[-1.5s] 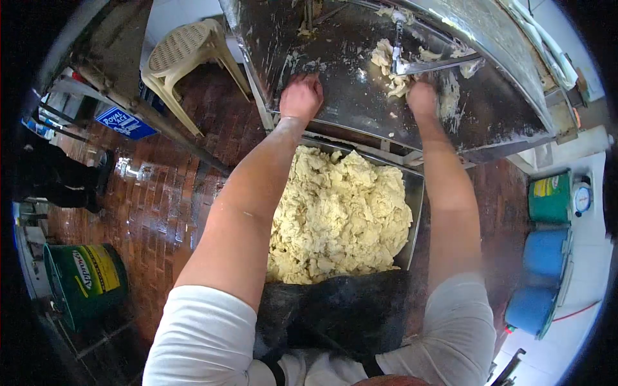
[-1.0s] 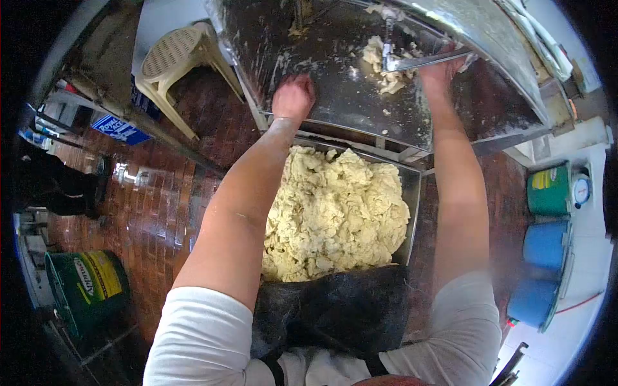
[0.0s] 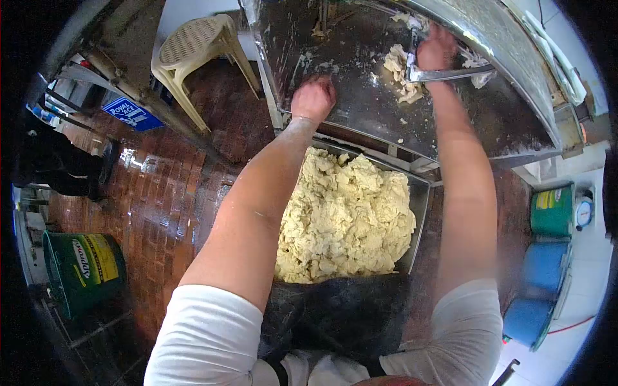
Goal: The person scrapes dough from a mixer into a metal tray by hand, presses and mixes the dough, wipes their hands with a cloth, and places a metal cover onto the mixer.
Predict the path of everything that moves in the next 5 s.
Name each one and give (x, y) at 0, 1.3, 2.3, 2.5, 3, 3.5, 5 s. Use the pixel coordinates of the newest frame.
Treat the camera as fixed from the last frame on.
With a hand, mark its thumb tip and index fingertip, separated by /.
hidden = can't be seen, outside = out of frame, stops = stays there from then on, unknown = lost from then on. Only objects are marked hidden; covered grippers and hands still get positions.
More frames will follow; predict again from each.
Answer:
small clump of dough scraps: (401, 73) (401, 73) (401, 73) (400, 73) (386, 76) (319, 215) hidden
left hand: (330, 82)/(327, 80) (328, 83)/(325, 83) (330, 83)/(327, 79) (331, 82)/(328, 77) (331, 80)/(329, 79) (331, 79)/(328, 78) (402, 246)/(406, 225)
right hand: (427, 40)/(434, 25) (391, 10)/(396, 6) (409, 29)/(402, 25) (411, 46)/(411, 49) (382, 63)/(382, 58) (318, 236)/(314, 222) (392, 221)/(382, 212)

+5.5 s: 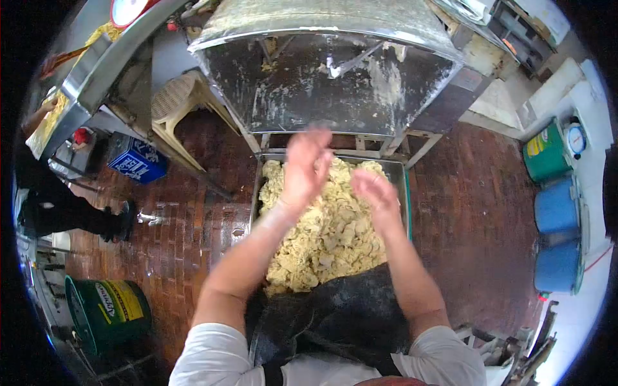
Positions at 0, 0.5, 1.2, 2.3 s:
left hand: (325, 149)/(327, 132) outside outside outside
right hand: (360, 180)/(357, 169) (506, 38)/(513, 39) (505, 37)/(508, 41) (377, 95)/(382, 80)

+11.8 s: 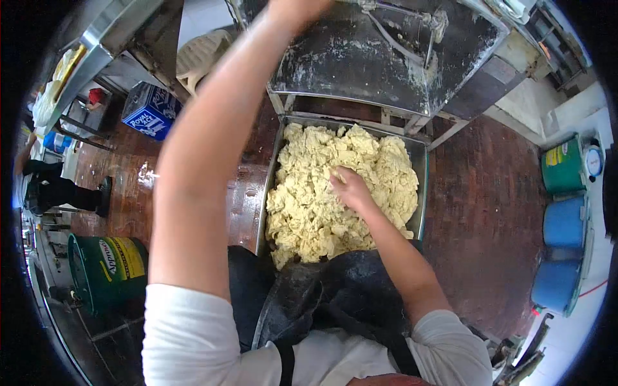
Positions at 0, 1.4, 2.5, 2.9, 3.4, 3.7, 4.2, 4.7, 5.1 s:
steel mixer tub: (367, 50) (357, 27) (367, 9) (363, 6) (365, 7) (361, 4) (361, 6) (364, 5) (366, 4)
right hand: (328, 178)/(335, 166) outside outside outside outside stops

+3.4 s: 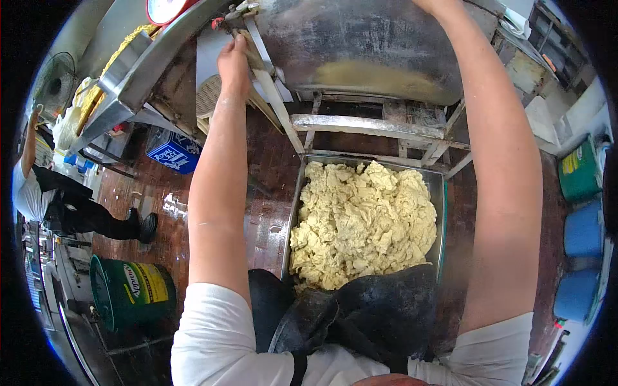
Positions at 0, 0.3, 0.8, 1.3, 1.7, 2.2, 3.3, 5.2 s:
steel mixer tub: (372, 48) (367, 45) (368, 48) (371, 47) (373, 46) (365, 47) (365, 49) (352, 88)
left hand: (229, 35)/(229, 38) (216, 8)/(222, 18) outside/(217, 5) (240, 1)/(240, 6) (270, 43)/(276, 26) (217, 0)/outside outside/(239, 6) (170, 291)/(176, 291)

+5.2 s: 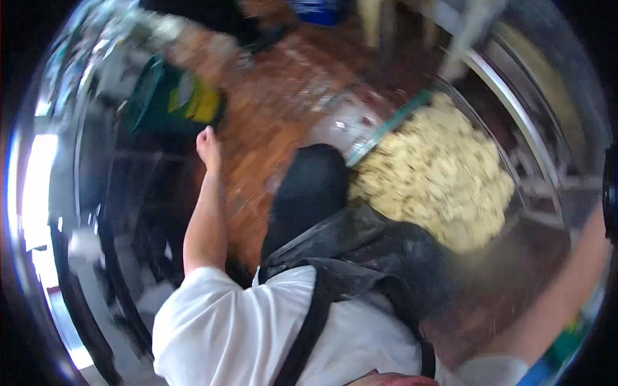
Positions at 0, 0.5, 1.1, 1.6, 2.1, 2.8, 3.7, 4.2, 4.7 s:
large heap of yellow dough: (435, 176) (438, 178) (425, 194) (417, 202) (410, 208) (409, 209) (413, 204) (418, 201) (409, 204)
left hand: (230, 108)/(236, 112) (448, 181)/(458, 149) (446, 186)/(452, 161) (444, 223)/(447, 201) (399, 217)/(411, 214) (372, 177)/(371, 162) (390, 189)/(391, 164) (422, 141)/(421, 124) (424, 155)/(431, 132)

